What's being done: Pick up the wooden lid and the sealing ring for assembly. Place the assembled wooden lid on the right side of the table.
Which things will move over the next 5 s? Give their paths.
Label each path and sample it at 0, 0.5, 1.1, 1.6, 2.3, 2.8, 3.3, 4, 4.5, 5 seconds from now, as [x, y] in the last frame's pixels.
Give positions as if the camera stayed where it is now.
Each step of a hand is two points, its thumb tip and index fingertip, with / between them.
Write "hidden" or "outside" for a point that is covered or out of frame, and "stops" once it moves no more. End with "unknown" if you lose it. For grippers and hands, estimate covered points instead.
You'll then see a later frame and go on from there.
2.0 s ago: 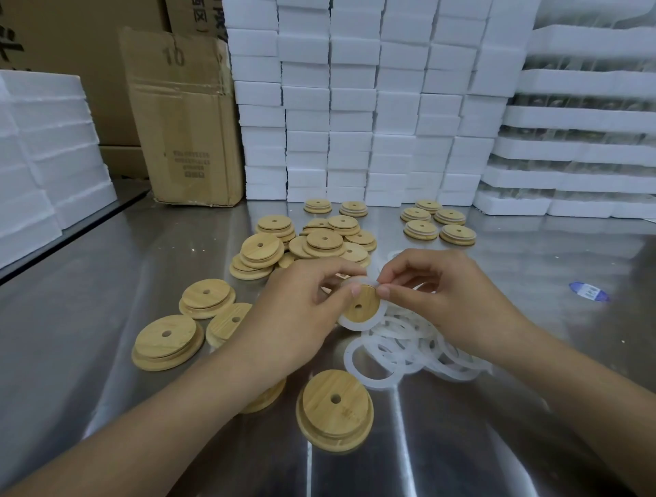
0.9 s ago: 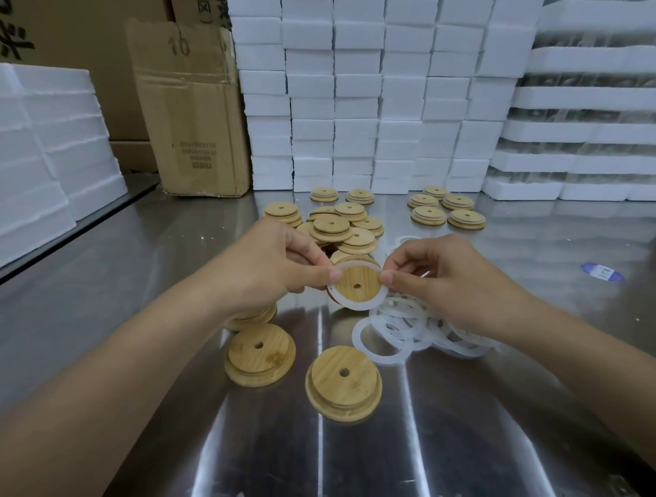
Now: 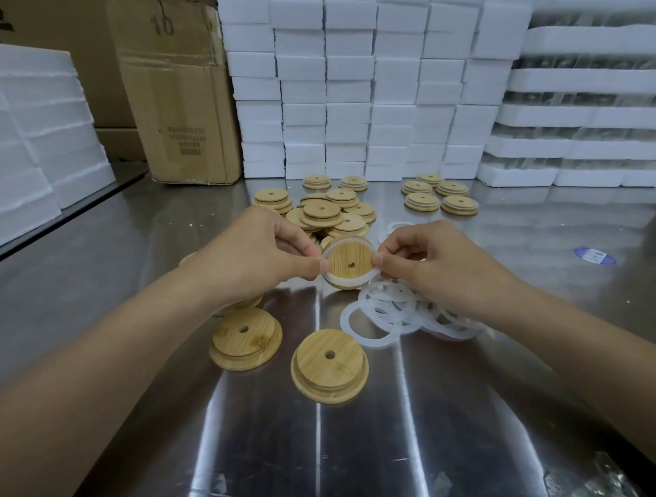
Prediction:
round wooden lid with hole: [351, 263] [360, 264] [361, 248] [357, 248] [352, 248] [355, 251] [353, 252] [364, 221] [377, 207] [514, 239]
translucent white sealing ring: [350, 262] [361, 264] [363, 253] [366, 263] [363, 269] [364, 270] [363, 270] [373, 237] [384, 226] [515, 247]
left hand: [330, 265]/[322, 265] [340, 260]/[333, 260] [343, 266]/[336, 272] [353, 242]/[352, 248] [348, 257]/[342, 261] [341, 256]/[335, 264] [336, 263]/[332, 271] [349, 250]/[343, 254] [341, 234]/[344, 232] [340, 237]/[350, 233]
right hand: [372, 256]/[382, 272] [362, 272]/[361, 258] [367, 259]/[367, 251] [356, 263]/[363, 263] [356, 261]/[351, 253] [357, 263]/[351, 252] [363, 261]/[353, 251] [380, 225]/[369, 229] [389, 219]/[390, 215] [510, 234]/[522, 243]

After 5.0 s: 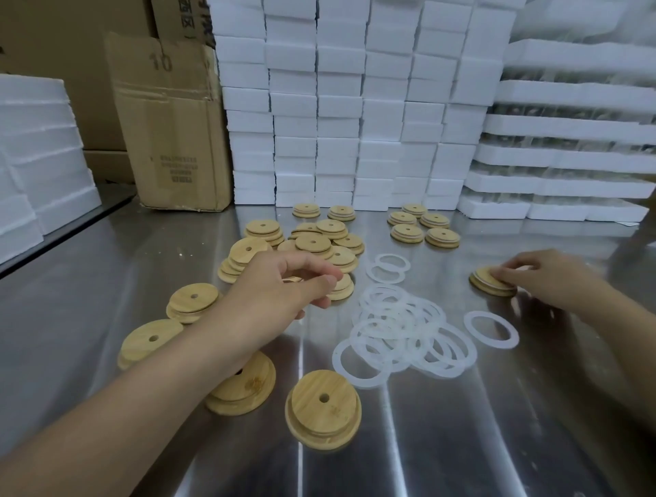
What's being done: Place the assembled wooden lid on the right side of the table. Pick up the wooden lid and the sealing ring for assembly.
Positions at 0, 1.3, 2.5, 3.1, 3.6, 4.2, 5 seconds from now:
round wooden lid with hole: [494, 280] [377, 243] stops
round wooden lid with hole: [323, 407] [323, 407] [331, 395] [311, 266] [343, 279] [347, 295] [347, 293]
translucent white sealing ring: [393, 262] [385, 265] [382, 263] [356, 276] [360, 292] [351, 301] [352, 299]
left hand: [332, 275]/[342, 273] [295, 282]/[311, 281] [349, 438]/[365, 372] [315, 223]/[330, 262] [350, 289]/[347, 273] [334, 285]/[355, 273] [325, 284]/[327, 290]
right hand: [490, 269]/[500, 277] [409, 270]/[392, 260] [401, 242]/[400, 253] [385, 247]/[383, 257] [371, 257]/[368, 267] [365, 269]/[363, 275] [367, 271]/[367, 279]

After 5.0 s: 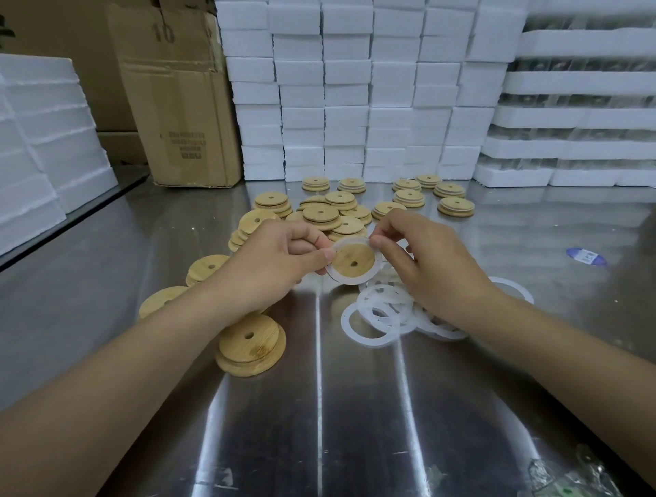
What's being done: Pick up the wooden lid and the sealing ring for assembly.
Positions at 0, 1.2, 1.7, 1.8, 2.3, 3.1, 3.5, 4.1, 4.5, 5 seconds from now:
round wooden lid with hole: [354, 260] [357, 260] [354, 259] [356, 258] [356, 258] [350, 250] [351, 241] [300, 173] [349, 234] [342, 237]
translucent white sealing ring: [354, 259] [356, 261] [353, 260] [354, 259] [354, 261] [351, 249] [351, 240] [297, 174] [349, 234] [344, 240]
left hand: [331, 251]/[333, 256] [336, 263]/[331, 264] [335, 270]/[326, 272] [334, 271]/[326, 271] [339, 279]/[332, 282] [346, 259]/[343, 244] [349, 248]/[346, 238] [295, 182]/[295, 180] [351, 257]/[347, 228] [345, 242]/[352, 225]
right hand: [373, 237]/[373, 246] [373, 239]/[378, 248] [375, 252]/[367, 233] [376, 261]/[367, 232] [373, 254]/[366, 240] [373, 241]/[377, 255] [373, 243]/[376, 254] [372, 230]/[372, 242] [375, 232]/[376, 232] [378, 229]/[377, 235]

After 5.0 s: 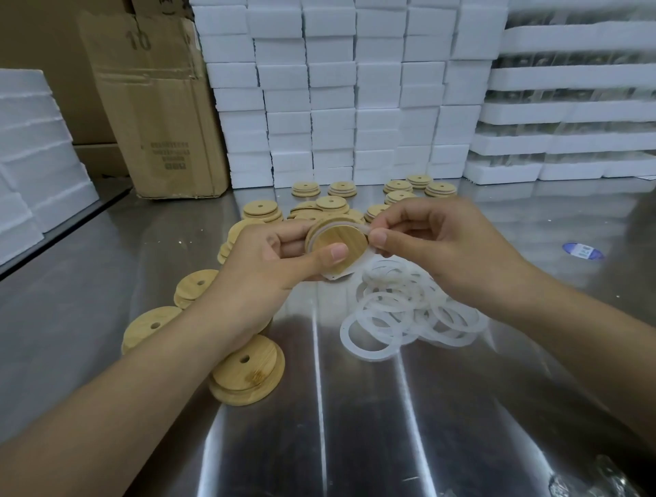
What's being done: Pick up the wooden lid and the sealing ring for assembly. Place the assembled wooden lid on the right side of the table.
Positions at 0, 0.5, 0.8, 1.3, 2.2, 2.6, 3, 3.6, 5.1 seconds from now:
round wooden lid with hole: [336, 245] [328, 239] [333, 243] [324, 241] [349, 253] [349, 255] [406, 220] [449, 235] [406, 214]
translucent white sealing ring: [339, 249] [330, 242] [335, 245] [327, 244] [349, 253] [349, 253] [406, 220] [449, 235] hidden
translucent white sealing ring: hidden hidden hidden hidden hidden hidden [391, 247] [391, 247] [421, 232]
left hand: [340, 251]/[347, 232] [327, 236]/[335, 223] [339, 241]/[341, 226] [323, 224]/[335, 227] [345, 262]/[339, 236] [342, 267]/[339, 238] [331, 234]/[329, 214] [317, 235]/[328, 225] [264, 247]/[268, 228]
right hand: [374, 236]/[374, 242] [367, 253]/[370, 259] [365, 246]/[373, 258] [360, 265]/[367, 283] [370, 240]/[377, 242] [372, 244]/[368, 241] [421, 208]/[420, 208] [476, 228]/[469, 207] [435, 218]/[433, 225]

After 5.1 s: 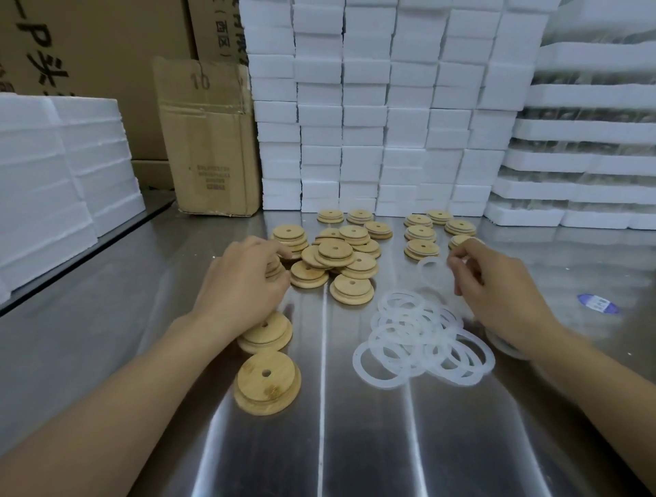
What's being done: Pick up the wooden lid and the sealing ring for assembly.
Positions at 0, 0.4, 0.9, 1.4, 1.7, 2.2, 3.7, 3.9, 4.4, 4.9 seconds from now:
round wooden lid with hole: [335, 252] [338, 250] [368, 251] [404, 278] [412, 276] [417, 286] [415, 287] [418, 287] stops
translucent white sealing ring: [436, 273] [441, 270] [438, 270] [410, 284] [422, 281] [412, 284] [414, 286] [417, 288] stops
left hand: [290, 271]/[295, 253] [356, 255]/[339, 229] [383, 262]/[366, 244] [400, 261]/[394, 244] [409, 267]/[418, 242] [403, 270]/[417, 254] [400, 266]/[405, 259] [402, 269]/[409, 264] [415, 273]/[418, 268] [398, 275]/[396, 274]
right hand: [451, 258]/[448, 265] [447, 246]/[451, 255] [434, 243]/[430, 245] [414, 259]/[414, 268] [417, 260]/[422, 262] [419, 265]/[418, 267] [425, 278]/[427, 287] [428, 282]/[431, 290] [416, 274]/[411, 258] [426, 274]/[417, 266]

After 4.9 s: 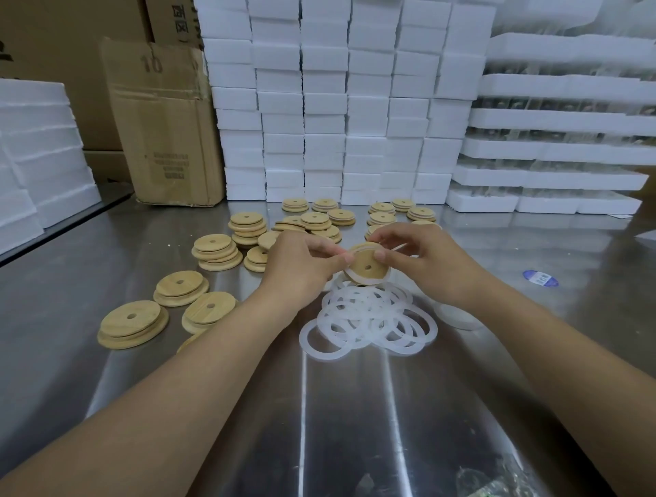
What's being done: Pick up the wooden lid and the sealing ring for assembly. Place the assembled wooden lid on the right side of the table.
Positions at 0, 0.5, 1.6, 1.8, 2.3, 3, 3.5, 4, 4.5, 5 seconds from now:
round wooden lid with hole: [367, 263] [368, 262] [383, 257] [385, 251] [383, 243] [377, 233] [374, 227] [376, 227] [412, 267] [367, 231]
translucent white sealing ring: [366, 266] [367, 264] [380, 258] [382, 253] [380, 245] [375, 236] [373, 229] [375, 229] [412, 269] [367, 232]
left hand: [350, 254]/[348, 254] [352, 267]/[348, 270] [354, 259]/[356, 267] [354, 251]/[357, 258] [353, 250]/[354, 256] [356, 254]/[358, 254] [351, 238]/[349, 235] [342, 234]/[344, 229] [330, 247]/[344, 237] [333, 248]/[348, 239]
right hand: [376, 253]/[369, 245] [378, 250]/[372, 246] [382, 245]/[373, 245] [386, 235]/[376, 233] [386, 225]/[379, 228] [385, 221]/[380, 223] [382, 221]/[383, 224] [384, 219]/[384, 222] [412, 253]/[427, 258] [405, 272]/[383, 239]

